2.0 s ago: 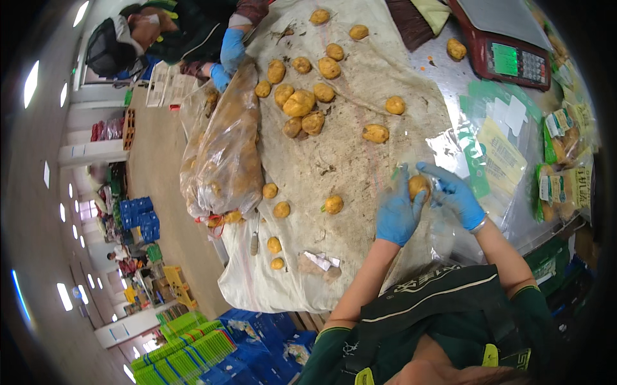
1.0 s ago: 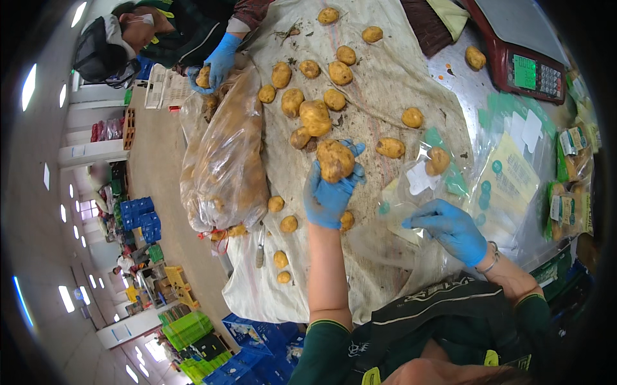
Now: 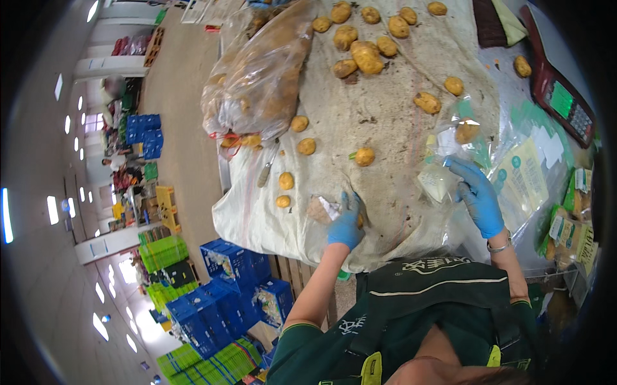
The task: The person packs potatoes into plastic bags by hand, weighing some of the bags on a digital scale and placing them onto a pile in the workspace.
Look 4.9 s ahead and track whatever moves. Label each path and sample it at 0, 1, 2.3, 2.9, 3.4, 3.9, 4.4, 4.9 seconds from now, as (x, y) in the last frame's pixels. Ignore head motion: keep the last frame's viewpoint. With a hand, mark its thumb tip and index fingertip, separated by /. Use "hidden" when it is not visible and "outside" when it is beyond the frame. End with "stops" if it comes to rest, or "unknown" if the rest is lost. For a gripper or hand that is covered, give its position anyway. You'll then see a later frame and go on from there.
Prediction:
clear printed plastic bag: (451, 159) (451, 149) (460, 147) (493, 137) (482, 133) (489, 129) hidden hidden
round yellow potato: (467, 133) (482, 120) hidden (531, 117) (530, 124) (542, 130) hidden hidden
oval yellow potato: (340, 13) (340, 13) (446, 155) (491, 133) (476, 130) (483, 119) hidden hidden
plump yellow potato: (398, 27) (398, 27) (398, 27) (398, 27) (425, 56) (500, 142) hidden hidden
left hand: (359, 227)/(355, 197) (282, 112)/(294, 100) (462, 169)/(456, 135) (397, 50)/(388, 39) (422, 59)/(426, 64) (498, 152)/(504, 135) (449, 184)/(457, 172) (453, 199)/(460, 187)
right hand: (462, 188)/(448, 165) (479, 168)/(469, 130) (498, 152)/(499, 112) (492, 170)/(482, 141) (490, 168)/(495, 160) (524, 145)/(523, 141) unknown

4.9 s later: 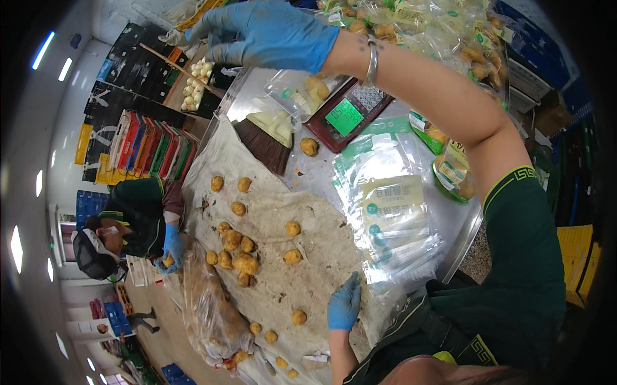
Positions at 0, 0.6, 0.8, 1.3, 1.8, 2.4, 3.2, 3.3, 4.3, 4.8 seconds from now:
clear printed plastic bag: (301, 90) (312, 81) (297, 91) (318, 229) (333, 249) (338, 254) (336, 250) (336, 250) (311, 232) (289, 86)
plump yellow potato: hidden hidden hidden hidden (304, 261) (313, 257) (320, 263) (321, 262) hidden hidden
small round yellow potato: (238, 208) (238, 208) (238, 208) (238, 208) (238, 208) (241, 201) (280, 257) (280, 261) hidden hidden
left hand: (359, 287)/(357, 274) (371, 288)/(367, 275) (363, 289)/(360, 276) (268, 268)/(268, 260) (235, 247)/(223, 246) (248, 208)/(241, 199) (298, 247)/(260, 249) (297, 252)/(260, 254) (297, 315)/(292, 298) (352, 286)/(354, 274)
right hand: (212, 63)/(208, 38) (283, 74)/(277, 67) (283, 71)/(284, 70) (296, 196)/(291, 194) (333, 289)/(316, 268) (330, 289)/(335, 283) (341, 286)/(338, 279) (340, 286)/(338, 279) (268, 181)/(259, 187) (240, 58)/(237, 51)

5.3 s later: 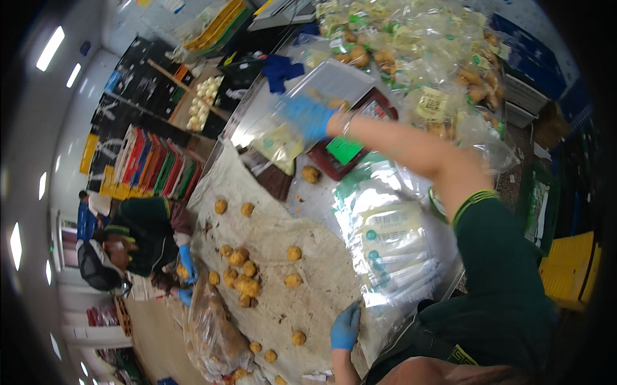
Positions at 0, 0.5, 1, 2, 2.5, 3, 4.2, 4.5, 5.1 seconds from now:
clear printed plastic bag: (294, 133) (376, 86) (470, 86) hidden hidden hidden hidden hidden hidden
clear printed plastic bag: hidden hidden (388, 228) (375, 236) (346, 246) (340, 279) (363, 267) (356, 296) (343, 316)
large knobbly potato: (247, 286) (247, 286) (247, 286) (247, 286) (244, 282) (264, 313) (353, 371) outside (334, 341)
left hand: (358, 311)/(355, 302) (374, 306)/(374, 298) (384, 309)/(383, 300) (387, 305)/(390, 294) (256, 278)/(241, 284) (255, 321)/(268, 293) (356, 374)/(356, 371) outside/(320, 370) (345, 350)/(329, 333)
right hand: (303, 139)/(268, 113) (367, 32)/(366, 32) (453, 91)/(450, 77) (384, 250)/(383, 246) (356, 236)/(352, 229) (344, 297)/(330, 296) (358, 256)/(336, 251) (361, 300)/(336, 298) (347, 329)/(322, 327)

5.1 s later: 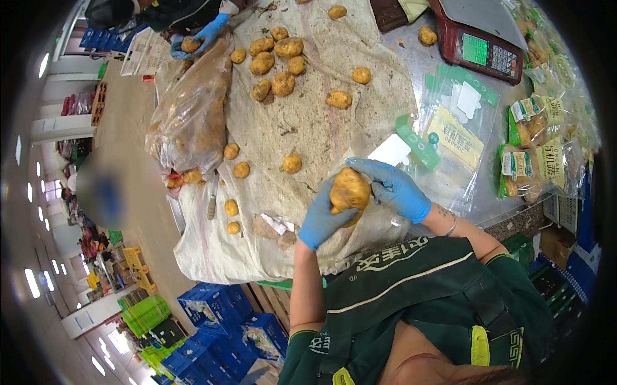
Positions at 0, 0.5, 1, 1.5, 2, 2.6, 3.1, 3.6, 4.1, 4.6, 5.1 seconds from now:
clear printed plastic bag: (386, 168) (353, 130) (393, 123) (380, 128) (381, 135) (551, 77) (570, 127) hidden hidden hidden hidden
clear printed plastic bag: hidden hidden hidden hidden hidden hidden (447, 140) (447, 140) (447, 140) (420, 119) (381, 121)
large knobbly potato: (349, 192) (360, 84) (377, 83) (387, 99) hidden hidden hidden hidden hidden hidden hidden
large oblong yellow potato: (288, 46) (288, 46) (298, 45) (304, 86) (377, 149) (546, 103) hidden hidden hidden hidden hidden
brownish dirty potato: (282, 84) (282, 84) (282, 84) (282, 84) (282, 84) (282, 84) (282, 84) (282, 84) (282, 84) (290, 79) (296, 111)
left hand: (356, 210)/(342, 179) (346, 162)/(344, 155) (302, 54)/(292, 35) (273, 100)/(305, 74) (386, 165)/(367, 126) (433, 172)/(439, 152) (384, 170)/(387, 160) (391, 184)/(393, 173) (371, 201)/(372, 194) (295, 86)/(286, 69) (275, 118)/(307, 93)
right hand: (374, 188)/(353, 165) (383, 158)/(351, 132) (422, 142)/(420, 122) (393, 113)/(389, 114) (390, 123)/(383, 119) unknown

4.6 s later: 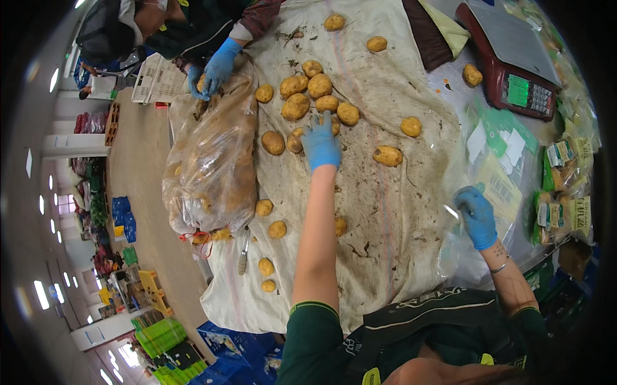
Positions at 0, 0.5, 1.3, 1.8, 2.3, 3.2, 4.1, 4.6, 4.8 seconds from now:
clear printed plastic bag: (470, 178) (431, 179) (433, 195) (421, 201) (416, 200) (424, 196) (428, 168) (429, 176) (426, 181)
brownish dirty potato: (328, 125) (353, 185) (395, 228) (390, 236) (391, 237) (401, 227) (436, 161) (436, 175) hidden
oblong yellow potato: (295, 107) (295, 107) (295, 107) (295, 107) (295, 107) (295, 107) (307, 112) (411, 189) (426, 185)
left hand: (333, 133)/(322, 113) (330, 195)/(362, 159) (395, 245)/(395, 213) (372, 234)/(380, 215) (386, 236)/(386, 214) (402, 228)/(391, 207) (302, 112)/(315, 103) (411, 211)/(400, 195) (423, 216)/(427, 209)
right hand: (460, 206)/(457, 201) (431, 214)/(430, 211) (428, 229)/(416, 206) (423, 248)/(406, 221) (426, 247)/(409, 221) (420, 241)/(403, 218) (440, 210)/(440, 206) (412, 204)/(411, 203) (448, 163)/(444, 164)

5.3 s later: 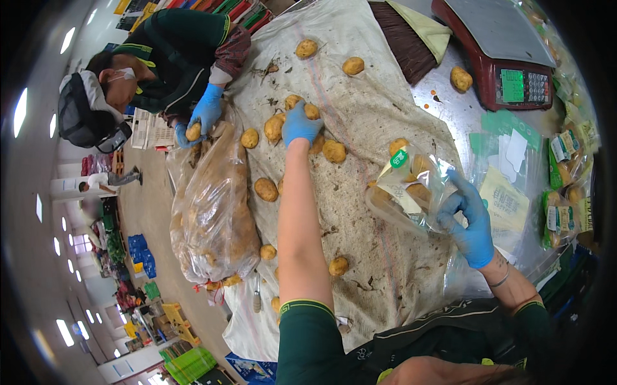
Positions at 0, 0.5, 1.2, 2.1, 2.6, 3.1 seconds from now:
clear printed plastic bag: (410, 191) (417, 185) (423, 204) (463, 155) (460, 156) (457, 167)
round yellow potato: (309, 113) (382, 218) hidden hidden (458, 167) (452, 167)
oval yellow potato: hidden hidden hidden (296, 160) (299, 154) (438, 274)
left hand: (320, 119)/(303, 104) (364, 229)/(392, 182) (276, 191)/(276, 177) (339, 221)/(329, 208) (293, 148)/(292, 136) (427, 281)/(438, 221)
right hand: (443, 215)/(445, 181) (438, 221)/(427, 189) (468, 208)/(457, 168) (490, 169)/(475, 142) (487, 208)/(498, 171) (474, 222)/(474, 216)

